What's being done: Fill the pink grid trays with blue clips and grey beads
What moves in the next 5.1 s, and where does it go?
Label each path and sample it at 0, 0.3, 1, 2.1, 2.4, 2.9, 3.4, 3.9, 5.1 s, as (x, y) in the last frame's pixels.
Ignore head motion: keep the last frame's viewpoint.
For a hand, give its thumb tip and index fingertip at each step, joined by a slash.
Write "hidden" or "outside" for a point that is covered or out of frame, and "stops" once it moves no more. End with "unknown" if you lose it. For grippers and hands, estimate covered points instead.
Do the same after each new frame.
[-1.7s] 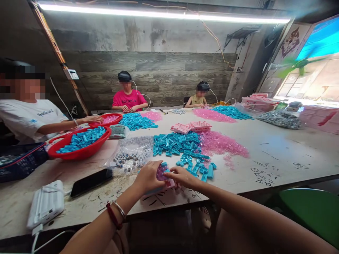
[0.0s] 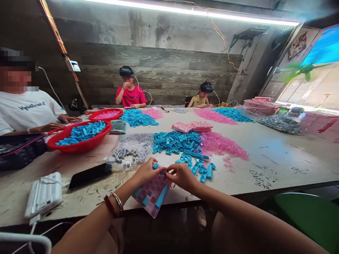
pink grid tray with blue clips: (152, 190) (155, 191) (157, 192) (172, 191) (169, 190) (166, 192) (168, 185) (165, 173) (158, 171)
left hand: (164, 166)/(158, 165) (164, 164)/(160, 168) (167, 170)/(161, 167) (170, 197)/(167, 186) (171, 204)/(166, 197) (169, 203)/(167, 203) (170, 190)/(166, 178) (162, 188)/(166, 160) (128, 157)/(128, 156)
right hand: (166, 173)/(164, 174) (168, 172)/(169, 174) (166, 174)/(168, 180) (173, 201)/(179, 191) (177, 209)/(176, 194) (179, 201)/(174, 193) (169, 197)/(172, 187) (171, 167)/(177, 175) (199, 151)/(193, 150)

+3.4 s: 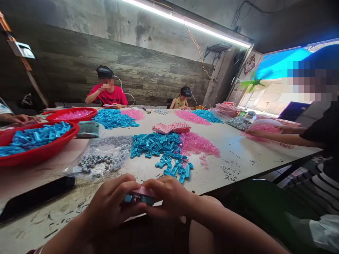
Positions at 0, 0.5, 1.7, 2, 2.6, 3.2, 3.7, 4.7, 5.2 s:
pink grid tray with blue clips: (142, 196) (143, 180) (133, 179) stops
left hand: (143, 202)/(139, 189) (139, 198)/(143, 166) (98, 166)/(100, 165) (101, 168)/(105, 168) (96, 169)/(96, 171) (95, 168)/(100, 166) (95, 167)/(100, 163) (101, 164)/(105, 163) (140, 182)/(144, 180)
right hand: (142, 211)/(147, 197) (149, 172)/(156, 181) (178, 152)/(173, 151) (179, 152)/(175, 150) (175, 153)/(167, 152) (173, 160)/(167, 159) (181, 155)/(174, 154) (181, 161)/(180, 160) (179, 159)/(176, 156)

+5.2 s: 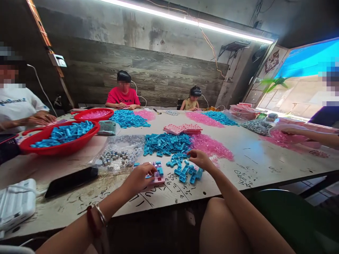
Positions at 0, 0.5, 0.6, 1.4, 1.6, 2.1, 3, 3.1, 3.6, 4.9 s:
blue clip: hidden hidden hidden (168, 180) (171, 181) (170, 182) (166, 176) (164, 175) (159, 174) hidden
left hand: (153, 177)/(157, 175) (156, 177)/(161, 178) (158, 177)/(160, 178) (159, 178)/(160, 179) (160, 179)/(161, 180) (159, 177)/(160, 180) stops
right hand: (190, 159)/(187, 156) (177, 169)/(169, 164) (177, 173)/(169, 170) (171, 185)/(169, 183) (173, 185)/(168, 182) (169, 186)/(166, 184) (172, 177)/(168, 176) (169, 177)/(167, 175) (163, 178)/(161, 179) (161, 181)/(160, 179)

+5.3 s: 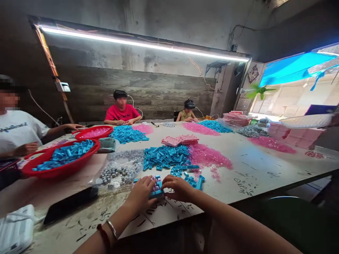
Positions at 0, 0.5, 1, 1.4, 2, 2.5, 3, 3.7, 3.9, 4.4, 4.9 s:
pink grid tray with blue clips: (150, 188) (152, 188) (152, 190) (151, 202) (155, 197) (157, 202) (159, 201) (152, 195) stops
blue clip: (158, 193) (160, 192) (160, 196) hidden hidden hidden hidden (164, 198) stops
left hand: (156, 200)/(157, 181) (157, 200)/(157, 184) (158, 204)/(160, 192) (162, 233)/(165, 203) (162, 206)/(167, 197) (169, 209)/(166, 202) (169, 210)/(167, 202) (153, 206)/(155, 182) (156, 204)/(156, 181) (156, 195)/(156, 181) (154, 197)/(155, 182)
right hand: (166, 195)/(162, 192) (167, 195)/(163, 192) (168, 199)/(165, 196) (166, 231)/(166, 219) (165, 205)/(164, 195) (163, 211)/(169, 200) (163, 211)/(168, 200) (188, 171)/(183, 167) (198, 169)/(195, 165) (189, 170)/(185, 168) (171, 170)/(168, 168)

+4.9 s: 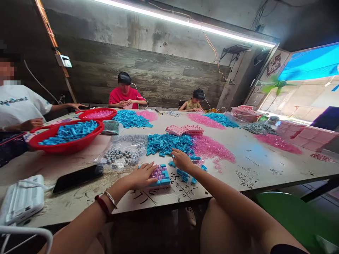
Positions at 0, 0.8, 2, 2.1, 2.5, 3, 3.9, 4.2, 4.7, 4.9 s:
left hand: (156, 180)/(157, 166) (124, 163)/(131, 161) (125, 163)/(132, 159) stops
right hand: (174, 157)/(170, 154) (181, 148)/(176, 143) (153, 145)/(147, 142) unknown

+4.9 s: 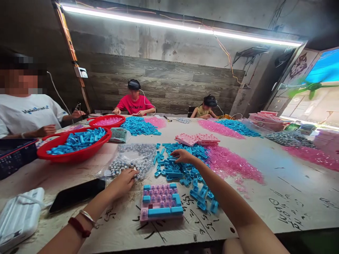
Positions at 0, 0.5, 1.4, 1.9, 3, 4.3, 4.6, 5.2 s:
blue clip: hidden hidden hidden hidden (188, 156) (162, 190) (165, 188) (165, 188)
left hand: (132, 179)/(140, 173) (132, 179)/(140, 173) (133, 179)/(139, 173) (133, 178)/(139, 173) (135, 175)/(137, 177) (150, 200)/(157, 201) (151, 205)/(159, 207) (152, 207)/(157, 212)
right hand: (174, 162)/(169, 156) (172, 157)/(170, 155) (162, 164)/(163, 156) (197, 161)/(190, 154) (189, 158)/(187, 156) (168, 195)/(162, 190) (170, 192)/(164, 187) (170, 193)/(164, 188)

